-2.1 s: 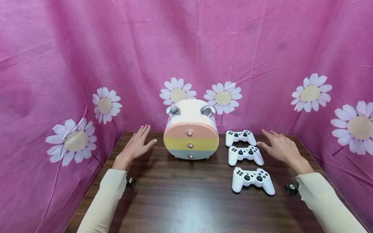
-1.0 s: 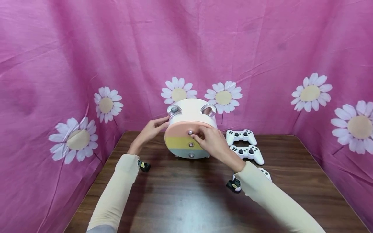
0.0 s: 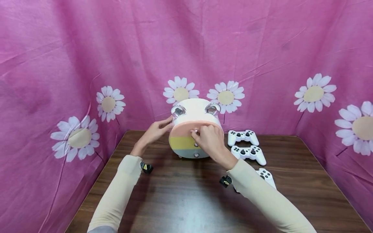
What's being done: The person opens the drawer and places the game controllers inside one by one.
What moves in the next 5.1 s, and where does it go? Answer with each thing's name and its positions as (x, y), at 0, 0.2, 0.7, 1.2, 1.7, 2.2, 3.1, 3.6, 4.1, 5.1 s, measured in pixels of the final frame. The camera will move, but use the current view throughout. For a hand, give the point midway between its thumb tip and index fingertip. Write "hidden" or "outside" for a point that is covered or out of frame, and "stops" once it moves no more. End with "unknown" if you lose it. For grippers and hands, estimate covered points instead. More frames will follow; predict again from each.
peach-pink drawer: (195, 129) (195, 129) (195, 132) (196, 140) (196, 148) (196, 151) stops
right hand: (200, 136) (201, 136) (201, 140) (202, 150) (202, 159) (201, 163) (218, 160) (250, 152) (255, 165) (255, 182)

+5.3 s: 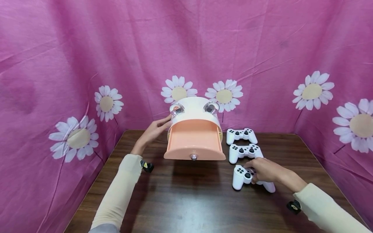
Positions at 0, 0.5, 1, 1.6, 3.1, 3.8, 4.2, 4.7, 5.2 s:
white game controller: (254, 176) (254, 175) (254, 169) (255, 152) (219, 119) (203, 124) (197, 130) (195, 133) (195, 133)
right hand: (253, 180) (252, 179) (254, 171) (254, 152) (224, 122) (208, 126) (201, 133) (197, 136) (196, 135)

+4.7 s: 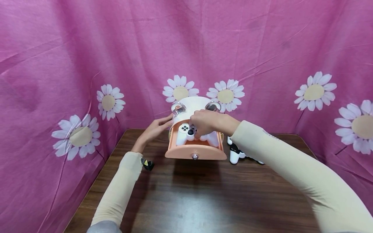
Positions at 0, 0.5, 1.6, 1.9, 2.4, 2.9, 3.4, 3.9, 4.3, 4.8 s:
peach-pink drawer: (195, 151) (195, 151) (195, 151) (195, 151) (195, 151) (195, 151) (195, 151) (195, 148) (195, 140) (196, 131)
right hand: (198, 135) (197, 134) (205, 139) (203, 152) (198, 165) (198, 164) (198, 162) (199, 159) (200, 152) (201, 140)

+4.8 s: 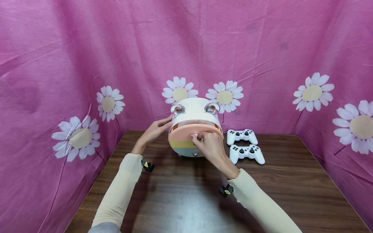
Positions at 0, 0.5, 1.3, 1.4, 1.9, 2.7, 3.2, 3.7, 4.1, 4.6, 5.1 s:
yellow drawer: (192, 145) (192, 145) (192, 145) (192, 145) (192, 145) (196, 141) (195, 141) (195, 142) (195, 144) (196, 151) (195, 161)
right hand: (201, 141) (201, 135) (198, 136) (199, 137) (200, 146) (200, 148) (200, 147) (200, 147) (201, 150) (201, 159) (201, 170)

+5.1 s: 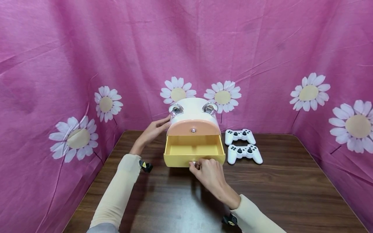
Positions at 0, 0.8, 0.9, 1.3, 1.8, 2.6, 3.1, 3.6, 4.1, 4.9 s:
yellow drawer: (194, 161) (194, 165) (194, 165) (194, 165) (194, 168) stops
right hand: (199, 170) (199, 175) (199, 176) (200, 174) (200, 178) (199, 178) (218, 159) (241, 137) (247, 137) (245, 151)

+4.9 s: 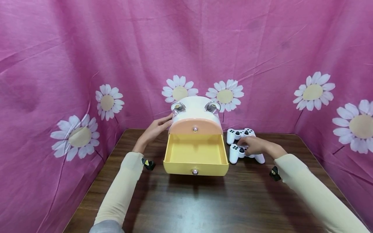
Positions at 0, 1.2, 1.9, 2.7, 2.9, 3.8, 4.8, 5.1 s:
white game controller: (247, 151) (248, 154) (248, 154) (251, 141) (251, 138) (247, 128) (220, 125) (213, 128)
right hand: (248, 151) (249, 155) (249, 155) (252, 143) (251, 140) (250, 132) (224, 129) (216, 132)

